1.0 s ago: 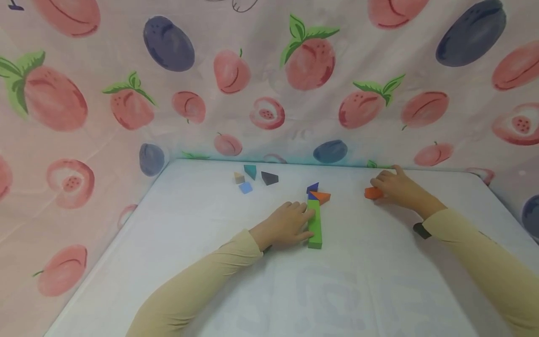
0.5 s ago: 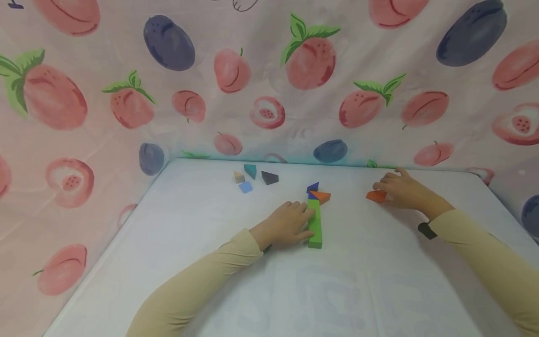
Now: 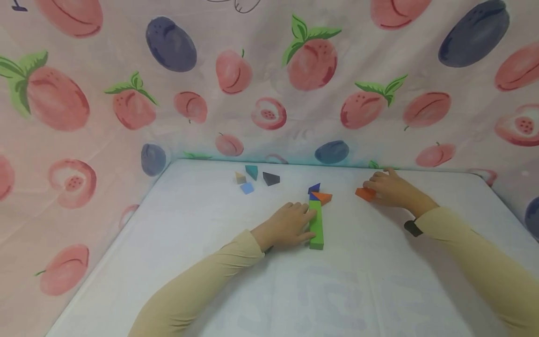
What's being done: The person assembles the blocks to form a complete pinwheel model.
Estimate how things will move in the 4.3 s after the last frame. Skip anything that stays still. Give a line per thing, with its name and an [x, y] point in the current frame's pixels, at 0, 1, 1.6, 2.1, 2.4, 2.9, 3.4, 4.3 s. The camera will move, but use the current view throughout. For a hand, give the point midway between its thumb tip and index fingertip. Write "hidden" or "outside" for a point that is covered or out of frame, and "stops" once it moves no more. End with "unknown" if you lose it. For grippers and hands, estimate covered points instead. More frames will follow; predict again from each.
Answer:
orange triangular block: [365, 194] [329, 187] [325, 180] [308, 180] [307, 181] [306, 184] stops
right hand: [369, 194] [332, 188] [328, 178] [312, 177] [311, 178] [312, 180] [314, 190] [318, 186]

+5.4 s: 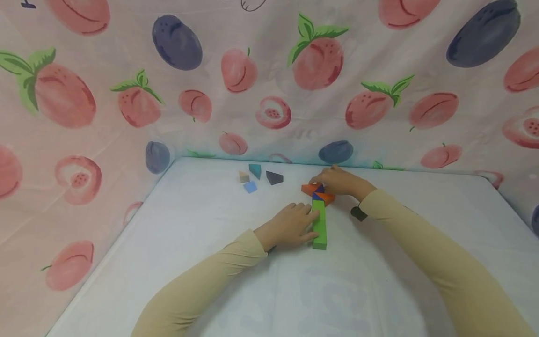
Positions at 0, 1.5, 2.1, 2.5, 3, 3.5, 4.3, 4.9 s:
right hand: [320, 188] [320, 197] [315, 190] [308, 189] [310, 184] [312, 183] [319, 185] [317, 185]

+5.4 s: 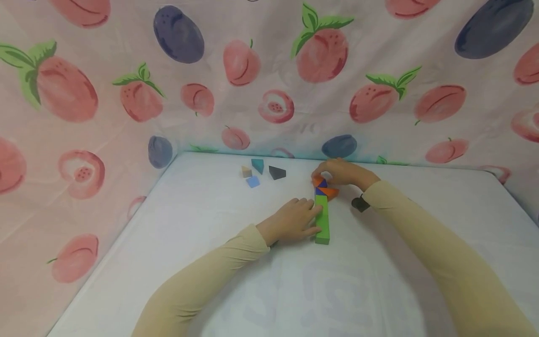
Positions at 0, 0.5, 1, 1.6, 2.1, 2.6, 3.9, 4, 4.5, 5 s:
left hand: [321, 221] [321, 221] [321, 216] [320, 200] [319, 199] [318, 201] [319, 201] [319, 201] [319, 201] [310, 196]
right hand: [321, 181] [319, 183] [323, 185] [322, 182] [322, 182] [322, 182] [323, 182] [324, 182] [328, 181] [330, 203]

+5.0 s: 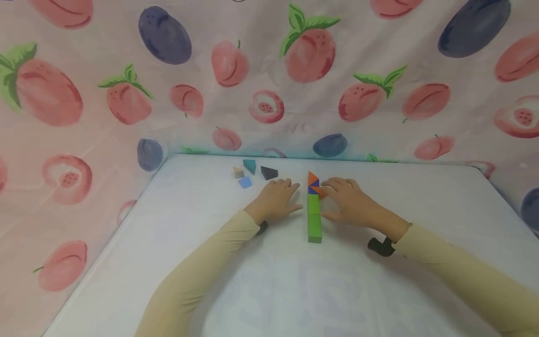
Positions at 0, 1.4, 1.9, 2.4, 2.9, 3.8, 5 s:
left hand: [302, 195] [282, 188] [253, 178] [249, 179] [249, 179] [249, 179] [242, 185]
right hand: [321, 202] [317, 226] stops

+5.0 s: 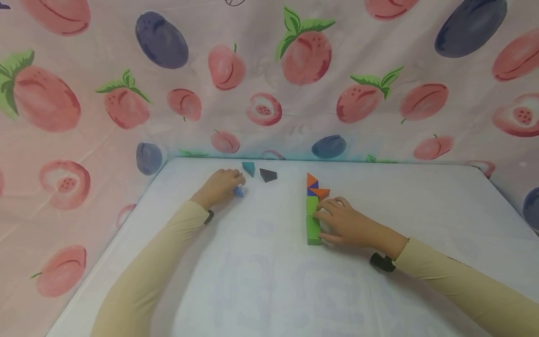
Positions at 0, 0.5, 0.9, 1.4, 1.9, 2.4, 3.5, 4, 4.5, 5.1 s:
light blue triangular block: [239, 192] [240, 192] [242, 192] [269, 190] [293, 188] [300, 188] stops
dark gray triangular block: [268, 175] [268, 175] [268, 175] [268, 175] [268, 175] [268, 175] [270, 176] [275, 184] [288, 190] [292, 191]
left hand: [241, 188] [241, 185] [243, 187] [269, 185] [294, 183] [302, 182] [267, 176] [272, 178] [286, 188] [290, 190]

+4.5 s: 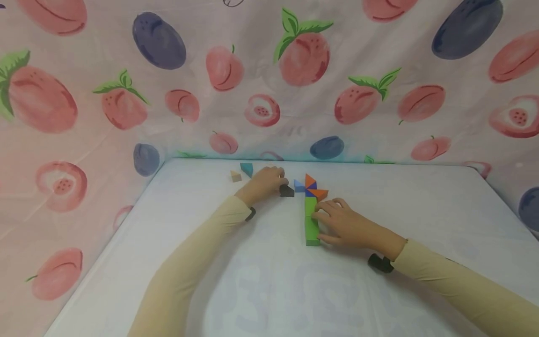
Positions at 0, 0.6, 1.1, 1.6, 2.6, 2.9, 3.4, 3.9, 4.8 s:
left hand: [284, 189] [289, 191] [287, 186] [289, 190] [291, 195] [291, 193] [290, 189] [297, 180] [295, 179]

